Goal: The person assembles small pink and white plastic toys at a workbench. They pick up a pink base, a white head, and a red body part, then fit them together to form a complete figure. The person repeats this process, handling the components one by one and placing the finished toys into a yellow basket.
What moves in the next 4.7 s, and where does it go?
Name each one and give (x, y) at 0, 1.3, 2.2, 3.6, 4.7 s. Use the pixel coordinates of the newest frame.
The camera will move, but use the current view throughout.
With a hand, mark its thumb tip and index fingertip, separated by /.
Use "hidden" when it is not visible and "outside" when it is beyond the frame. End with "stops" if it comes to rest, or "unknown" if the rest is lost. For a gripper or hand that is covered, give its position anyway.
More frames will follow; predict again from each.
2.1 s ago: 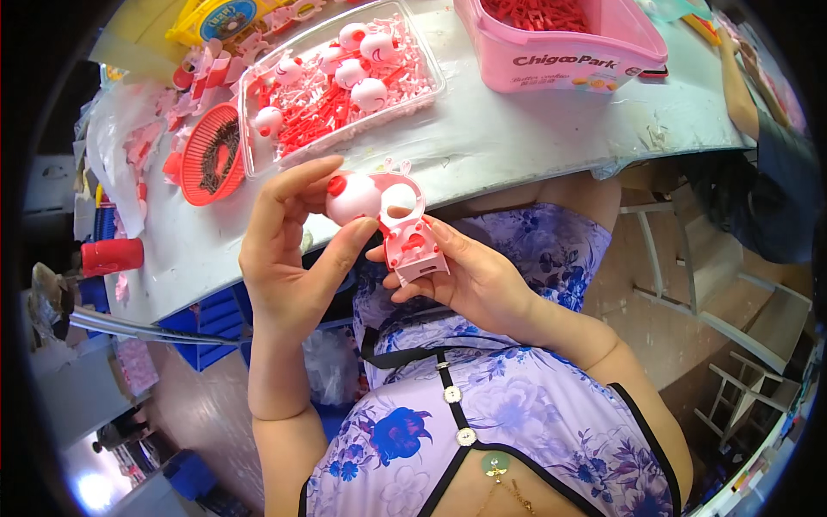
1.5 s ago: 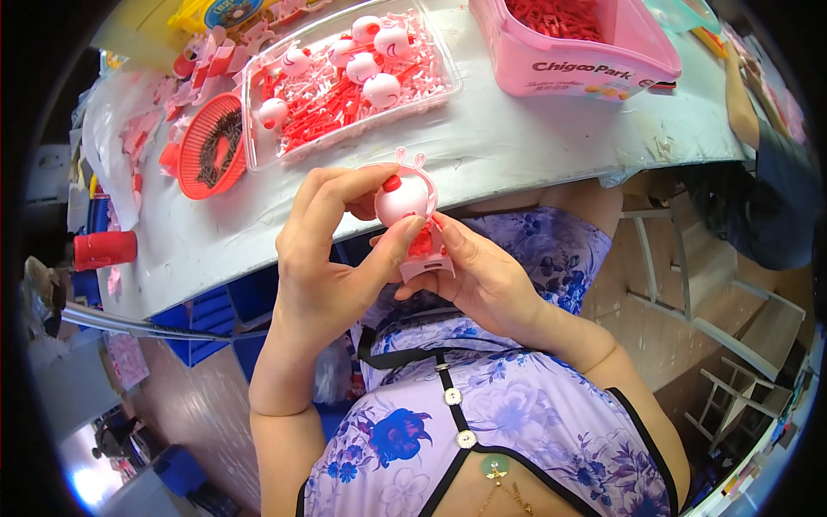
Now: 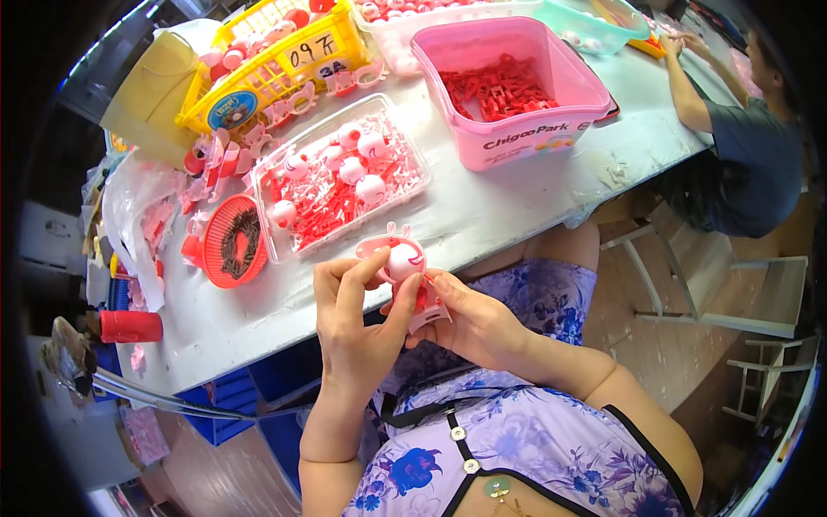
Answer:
pink and red toy body shell: (416, 287) (435, 246) (389, 195) (306, 162) (308, 168)
round pale pink toy head: (404, 261) (432, 217) (376, 161) (292, 135) (292, 141)
left hand: (410, 282)/(386, 249) (323, 180)/(322, 172) (307, 157)/(314, 155) (304, 154)/(305, 150) (300, 151)/(283, 155)
right hand: (442, 276)/(404, 276) (464, 237)/(423, 241) (416, 171)/(373, 192) (317, 146)/(295, 157) (326, 152)/(302, 161)

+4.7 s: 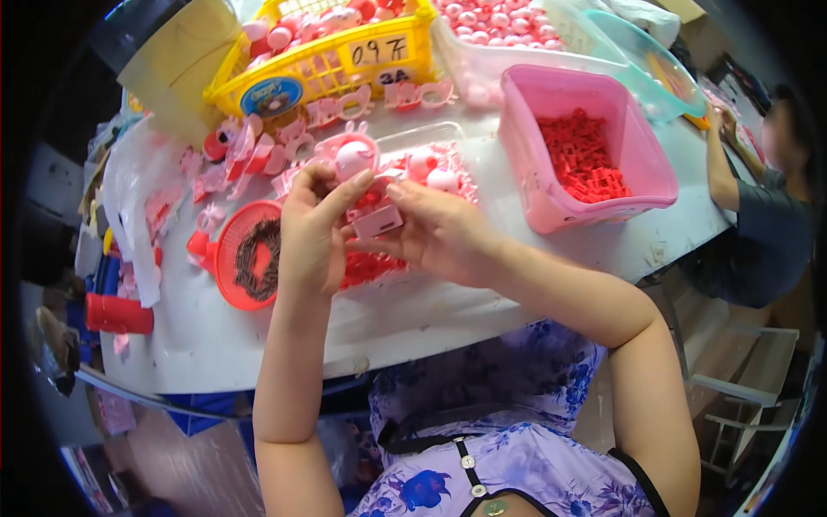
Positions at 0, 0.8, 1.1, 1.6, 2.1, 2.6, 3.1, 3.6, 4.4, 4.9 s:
pink and red toy body shell: (368, 196) (404, 150) (399, 158) (388, 183) (387, 187) (387, 187) (384, 191) (389, 183) (420, 137) (425, 134)
round pale pink toy head: (354, 160) (400, 118) (393, 127) (379, 150) (376, 151) (378, 152) (375, 157) (381, 145) (417, 102) (423, 101)
left hand: (362, 175)/(337, 171) (367, 221)/(359, 214) (338, 188)/(339, 172) (352, 182)/(352, 172) (344, 184)/(346, 176) (351, 182)/(354, 178) (352, 188)/(350, 184) (317, 172)/(325, 164) (356, 197)/(357, 186) (335, 196)/(324, 185)
right hand: (394, 183)/(362, 187) (437, 136)/(391, 146) (431, 145)/(384, 152) (418, 164)/(377, 173) (416, 166)/(378, 178) (415, 167)/(374, 173) (413, 172)/(368, 188) (418, 168)/(375, 177) (456, 125)/(410, 132) (461, 123)/(411, 126)

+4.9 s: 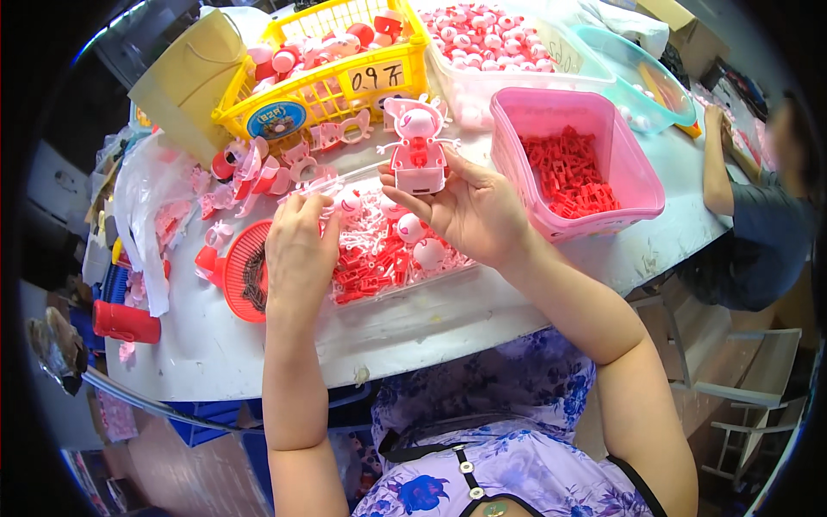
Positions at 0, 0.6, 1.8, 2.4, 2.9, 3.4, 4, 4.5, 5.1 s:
pink and red toy body shell: (419, 156) (397, 180) (405, 169) (403, 171) (400, 176) (403, 176) (397, 175) (398, 175) (394, 201)
round pale pink toy head: (416, 125) (391, 148) (404, 140) (397, 141) (396, 146) (398, 146) (392, 144) (398, 145) (380, 161)
left hand: (336, 215)/(326, 204) (367, 200)/(364, 179) (222, 268)/(225, 259) (254, 269)/(254, 262) (263, 269)/(262, 260) (264, 260)/(262, 256) (269, 254)/(266, 250) (307, 203)/(318, 186) (377, 202)/(379, 173)
right hand: (452, 145)/(405, 149) (427, 165)/(386, 170) (433, 154)/(403, 161) (431, 158)/(394, 165) (432, 160)/(393, 168) (433, 159)/(394, 169) (419, 172)/(396, 174) (422, 165)/(397, 174) (416, 183)/(382, 193)

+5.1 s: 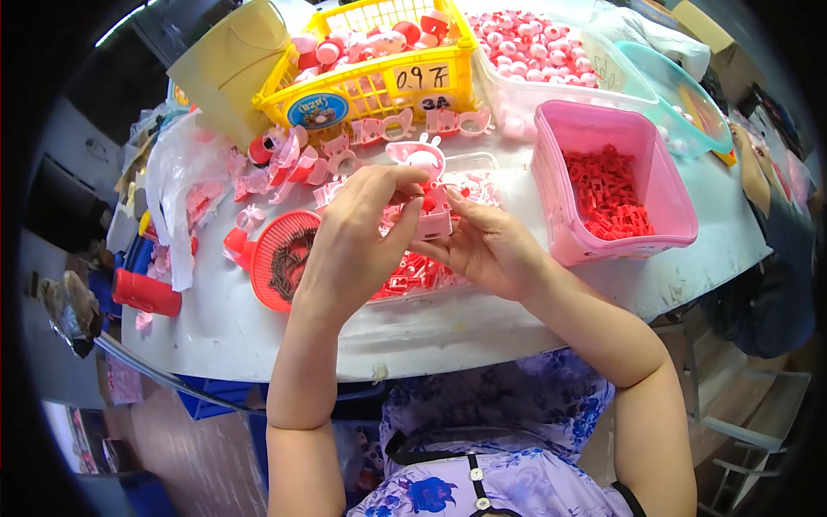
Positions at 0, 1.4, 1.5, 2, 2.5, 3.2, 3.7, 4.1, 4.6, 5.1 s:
pink and red toy body shell: (432, 204) (443, 176) (446, 173) (439, 179) (437, 177) stops
round pale pink toy head: (421, 163) (441, 147) (443, 143) (436, 148) stops
left hand: (415, 203)/(419, 175) (335, 181)/(331, 177) (355, 204)/(349, 202) (400, 230)/(403, 215) (397, 215)/(397, 204) (395, 216)/(393, 203) (403, 219)/(400, 210) stops
right hand: (455, 189)/(421, 195) (470, 168)/(429, 176) (478, 162)/(436, 168) (472, 165)/(428, 168) (462, 169)/(432, 169) (455, 165)/(427, 166) (461, 166)/(437, 170) (455, 166)/(434, 170) stops

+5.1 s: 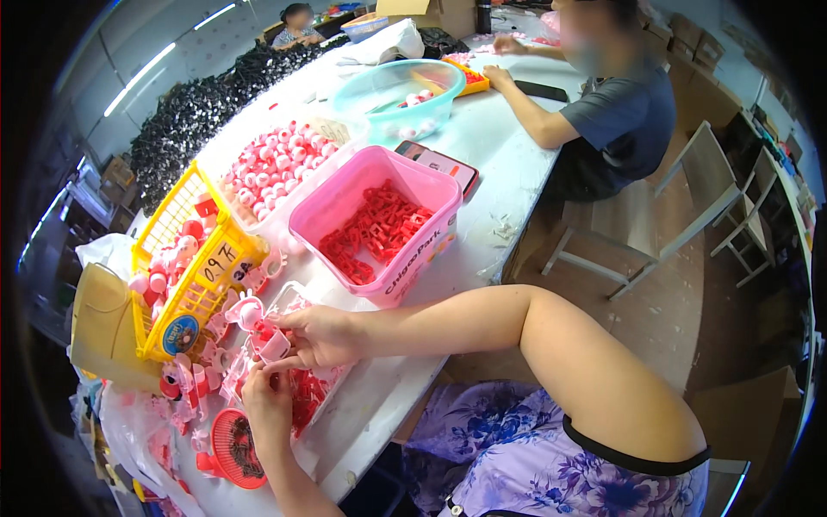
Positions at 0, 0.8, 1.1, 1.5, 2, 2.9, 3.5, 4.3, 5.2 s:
pig-shaped toy cover shell: (172, 381) (172, 381) (172, 381) (172, 381) (172, 381) (172, 381) (172, 381) (172, 381) (196, 484)
left hand: (281, 370)/(276, 369) (287, 368)/(280, 358) (286, 370)/(280, 366) (278, 369)/(275, 373) (261, 365)/(257, 360) (211, 373)/(210, 370) (194, 456)/(191, 466) (185, 428)/(174, 419) (192, 493)/(186, 487)

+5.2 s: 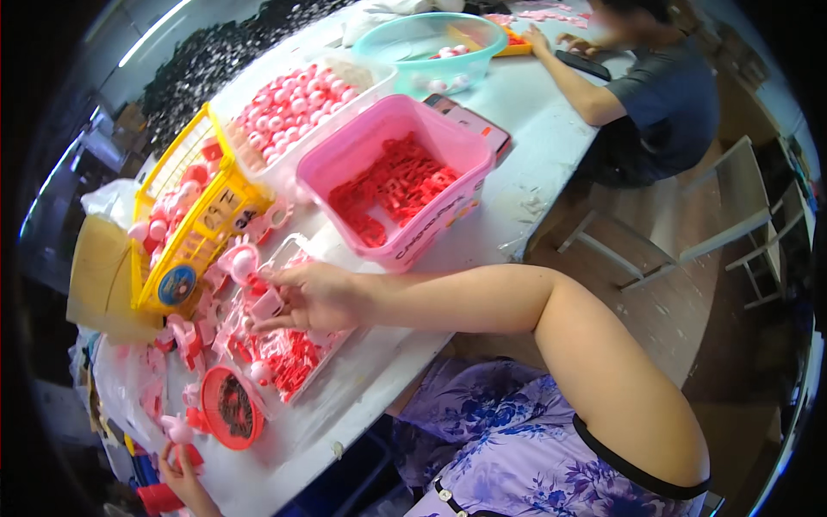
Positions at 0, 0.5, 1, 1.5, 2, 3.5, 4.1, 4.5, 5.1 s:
pink and red toy body shell: (257, 287) (260, 286) (262, 291) (259, 293) (256, 292) (239, 272) (244, 269) (246, 267) (252, 263)
round pale pink toy head: (243, 264) (246, 266) (247, 271) (245, 271) (242, 271) (234, 245) (234, 244) (236, 242) (240, 234)
pig-shaped toy cover shell: (182, 442) (242, 489) (244, 475) (247, 476) (248, 479) (201, 271) (206, 269) (209, 265) (222, 266)
left hand: (178, 448)/(173, 441) (247, 497)/(237, 488) (268, 488)/(246, 478) (266, 488)/(246, 478) (266, 485)/(243, 479) (191, 305)/(188, 274) (196, 303)/(191, 273) (200, 301)/(192, 268) (221, 304)/(203, 272)
right hand: (265, 271)/(254, 282) (271, 265)/(256, 282) (271, 271)/(251, 290) (267, 271)/(254, 288) (265, 273)/(253, 288) (240, 293)/(241, 262) stops

